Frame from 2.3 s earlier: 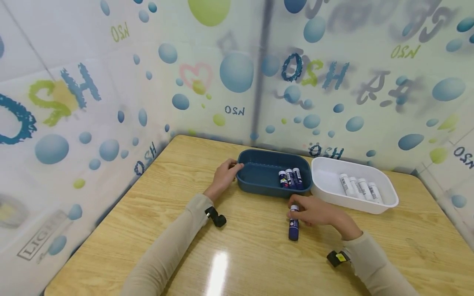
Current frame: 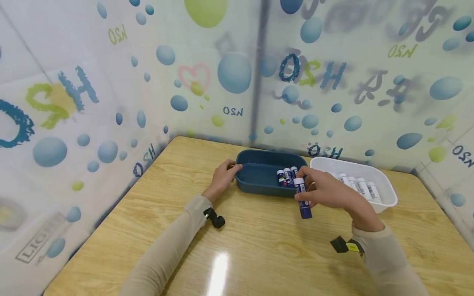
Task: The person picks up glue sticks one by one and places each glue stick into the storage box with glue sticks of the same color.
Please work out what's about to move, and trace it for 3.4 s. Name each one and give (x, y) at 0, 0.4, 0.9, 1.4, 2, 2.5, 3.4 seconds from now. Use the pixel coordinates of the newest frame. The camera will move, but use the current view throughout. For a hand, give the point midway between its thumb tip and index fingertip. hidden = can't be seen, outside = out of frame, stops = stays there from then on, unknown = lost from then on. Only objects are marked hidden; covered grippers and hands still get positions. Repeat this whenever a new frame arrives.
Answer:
dark blue glue stick: (303, 198) (304, 178) (302, 168) (302, 161) (298, 165) (296, 168) (295, 173)
right hand: (291, 189) (293, 171) (292, 163) (292, 159) (289, 162) (288, 167) (288, 171)

